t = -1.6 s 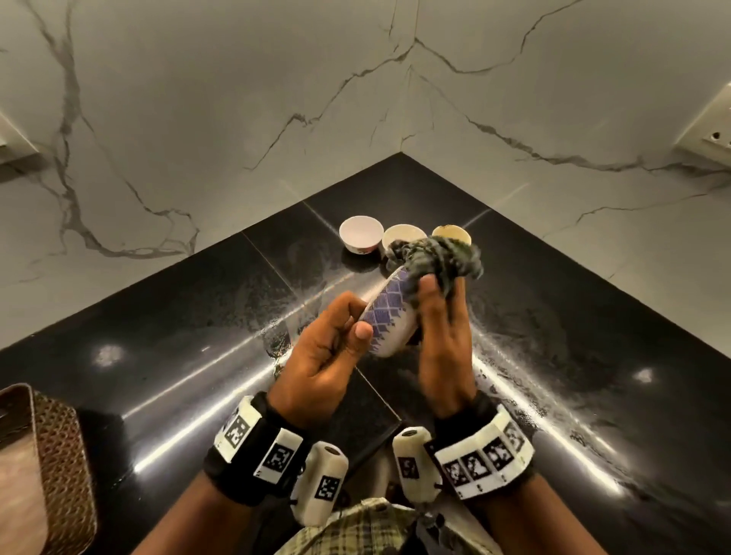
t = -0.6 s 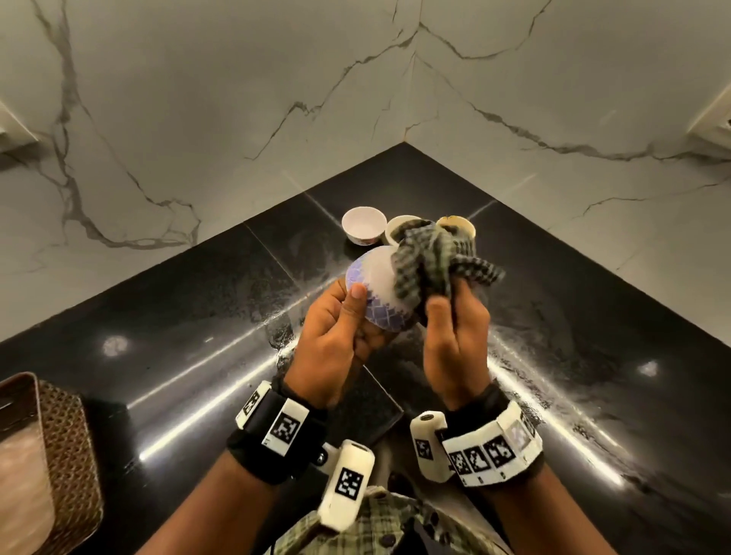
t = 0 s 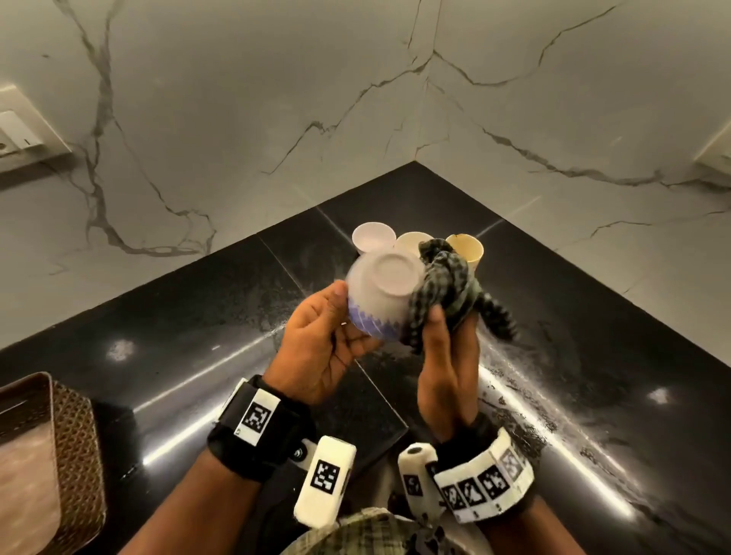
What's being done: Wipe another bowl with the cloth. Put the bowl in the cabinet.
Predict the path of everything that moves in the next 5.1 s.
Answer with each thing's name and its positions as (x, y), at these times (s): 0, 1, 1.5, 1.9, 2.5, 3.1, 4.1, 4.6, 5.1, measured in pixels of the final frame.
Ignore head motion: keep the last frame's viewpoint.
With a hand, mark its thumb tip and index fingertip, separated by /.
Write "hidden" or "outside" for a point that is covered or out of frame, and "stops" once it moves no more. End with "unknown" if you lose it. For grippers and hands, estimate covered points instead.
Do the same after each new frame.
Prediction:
white bowl with blue lattice pattern: (385, 293) (303, 347) (269, 369) (264, 386) (301, 318) outside outside outside outside
checkered cloth: (448, 288) (320, 342) (322, 373) (322, 376) (328, 391) hidden hidden hidden hidden
left hand: (342, 278)/(374, 285) (310, 357)/(307, 342) (258, 373)/(262, 373) (256, 394)/(259, 394) (274, 323)/(286, 326) outside outside outside outside
right hand: (435, 306)/(434, 271) (331, 368)/(311, 340) (345, 386)/(332, 360) (333, 390)/(331, 355) (301, 362)/(324, 280) outside outside outside outside

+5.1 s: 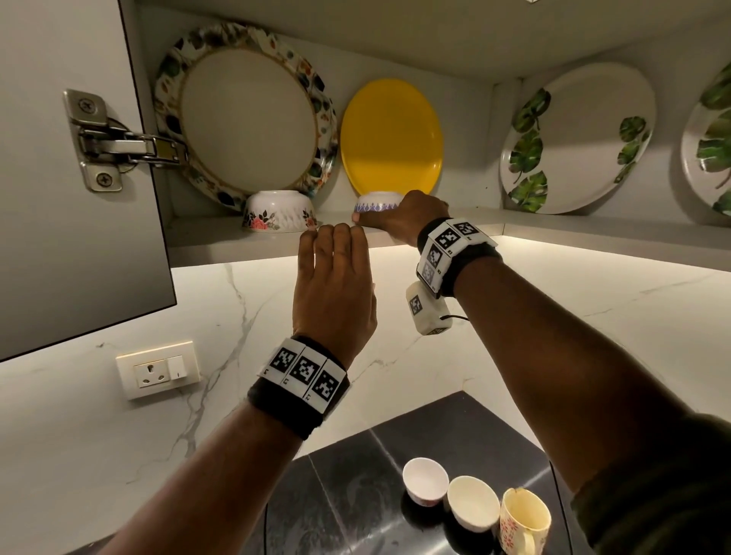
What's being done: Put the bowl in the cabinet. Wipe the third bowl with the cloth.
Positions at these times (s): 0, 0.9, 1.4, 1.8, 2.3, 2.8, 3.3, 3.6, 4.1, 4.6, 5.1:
white bowl with pink flowers: (425, 481) (425, 481) (425, 481) (425, 481) (418, 516) outside outside outside outside outside outside
left hand: (365, 291)/(347, 237) outside/(372, 543) outside/(419, 550) (423, 544)/(421, 526) (409, 553)/(416, 546) outside outside outside outside outside outside/(458, 545)
right hand: (355, 214)/(403, 208) outside outside outside outside outside outside outside outside outside outside

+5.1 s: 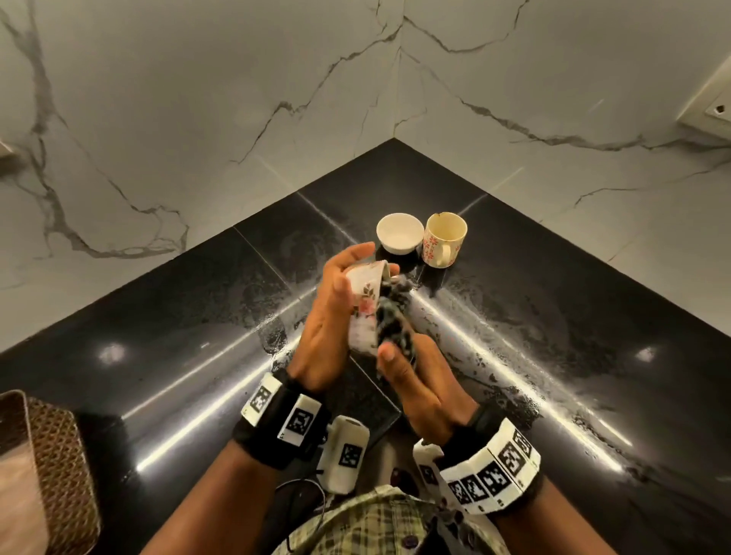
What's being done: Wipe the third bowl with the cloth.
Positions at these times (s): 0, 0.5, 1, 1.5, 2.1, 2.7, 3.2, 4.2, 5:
checkered cloth: (394, 320) (396, 375) (403, 317) (437, 341) (383, 351) (484, 301) (471, 292) (423, 322) (422, 331)
white bowl with pink flowers: (368, 304) (375, 311) (379, 298) (392, 303) (412, 310) (431, 316) (416, 331) (382, 288) (375, 303)
left hand: (358, 275)/(374, 258) (377, 276)/(393, 262) (381, 253)/(400, 255) (359, 263)/(387, 248) (385, 336)/(393, 303) (424, 325)/(440, 306) (439, 383)/(404, 273) (384, 272)/(400, 261) (386, 279)/(389, 246)
right hand: (382, 331)/(350, 325) (393, 315)/(360, 327) (380, 340)/(372, 290) (416, 331)/(400, 306) (385, 363)/(374, 320) (433, 322)/(418, 300) (442, 311)/(446, 288) (403, 359)/(369, 345) (412, 329)/(391, 349)

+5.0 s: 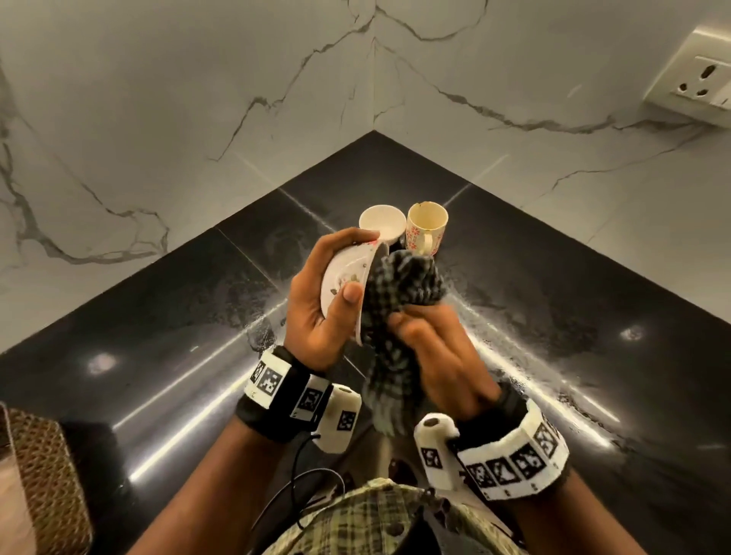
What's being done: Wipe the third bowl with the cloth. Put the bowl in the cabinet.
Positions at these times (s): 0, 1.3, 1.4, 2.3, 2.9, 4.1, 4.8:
checkered cloth: (400, 315) (436, 253) (450, 233) (335, 328) (322, 327) hidden hidden
white bowl with pink flowers: (351, 288) (374, 268) (387, 263) (267, 361) (277, 357) outside outside
left hand: (358, 263)/(364, 233) (339, 254)/(367, 263) (374, 273)/(371, 285) (269, 377)/(265, 379) (278, 372)/(275, 370) outside outside
right hand: (390, 313)/(371, 334) (418, 274)/(403, 248) (419, 267)/(387, 260) (339, 354)/(346, 332) (334, 359)/(331, 326) outside outside

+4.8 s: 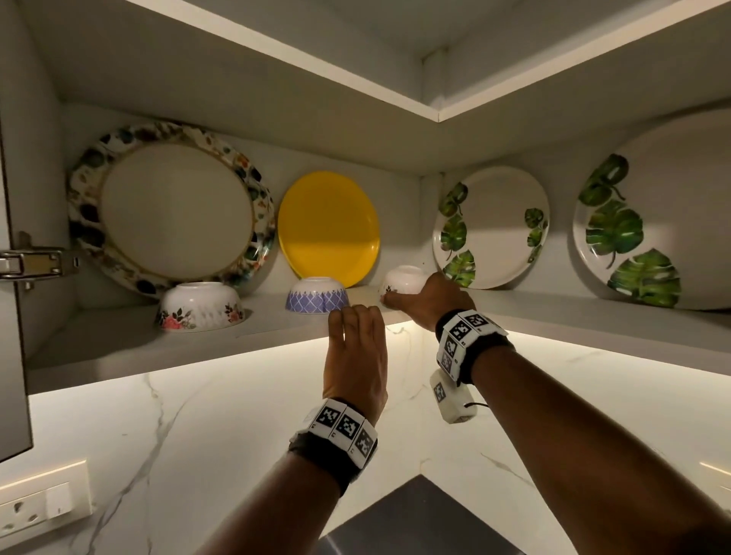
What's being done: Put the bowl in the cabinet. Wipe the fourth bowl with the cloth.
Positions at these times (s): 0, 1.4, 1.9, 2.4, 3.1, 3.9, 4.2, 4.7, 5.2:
left hand: (375, 369)/(365, 305) outside outside outside outside outside outside outside outside
right hand: (381, 297)/(424, 285) outside outside outside outside outside outside outside outside

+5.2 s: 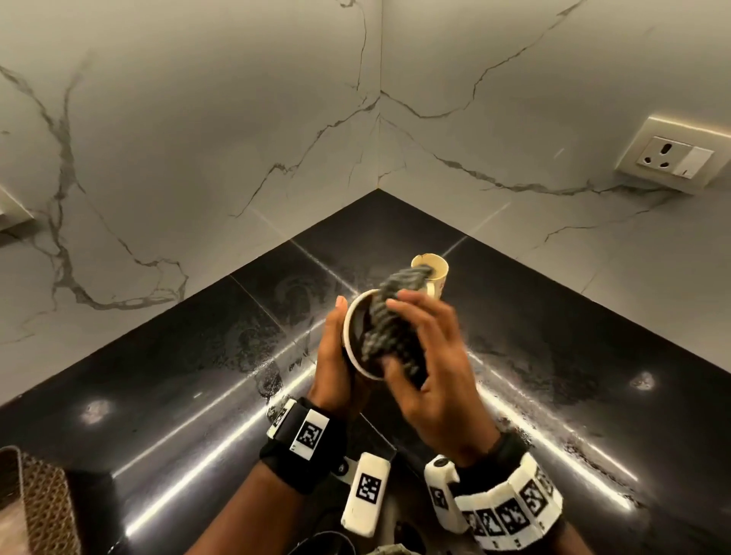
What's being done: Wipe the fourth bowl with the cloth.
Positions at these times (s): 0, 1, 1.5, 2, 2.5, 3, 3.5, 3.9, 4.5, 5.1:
checkered cloth: (394, 320) (382, 340) (406, 372) (418, 345) (446, 369) (381, 327) (417, 352) (432, 317) (359, 337) (382, 353)
cream bowl with dark pattern: (370, 334) (383, 345) (398, 326) (394, 302) (424, 320) (392, 285) (412, 293) (393, 322) (357, 301) (354, 310)
left hand: (342, 302)/(396, 310) (349, 310)/(385, 307) (388, 312)/(395, 292) (393, 305)/(384, 279) (377, 300)/(403, 300) (383, 323)/(392, 310) (417, 341)/(431, 316) (398, 371)/(405, 359) (331, 282)/(366, 295) (341, 295)/(361, 285)
right hand: (389, 357)/(395, 308) (393, 365)/(377, 340) (396, 334)/(376, 333) (389, 334)/(379, 302) (446, 290)/(408, 301) (371, 358)/(370, 317) (423, 310)/(385, 316) (408, 319)/(419, 296) (360, 356)/(355, 320) (412, 314)/(373, 309)

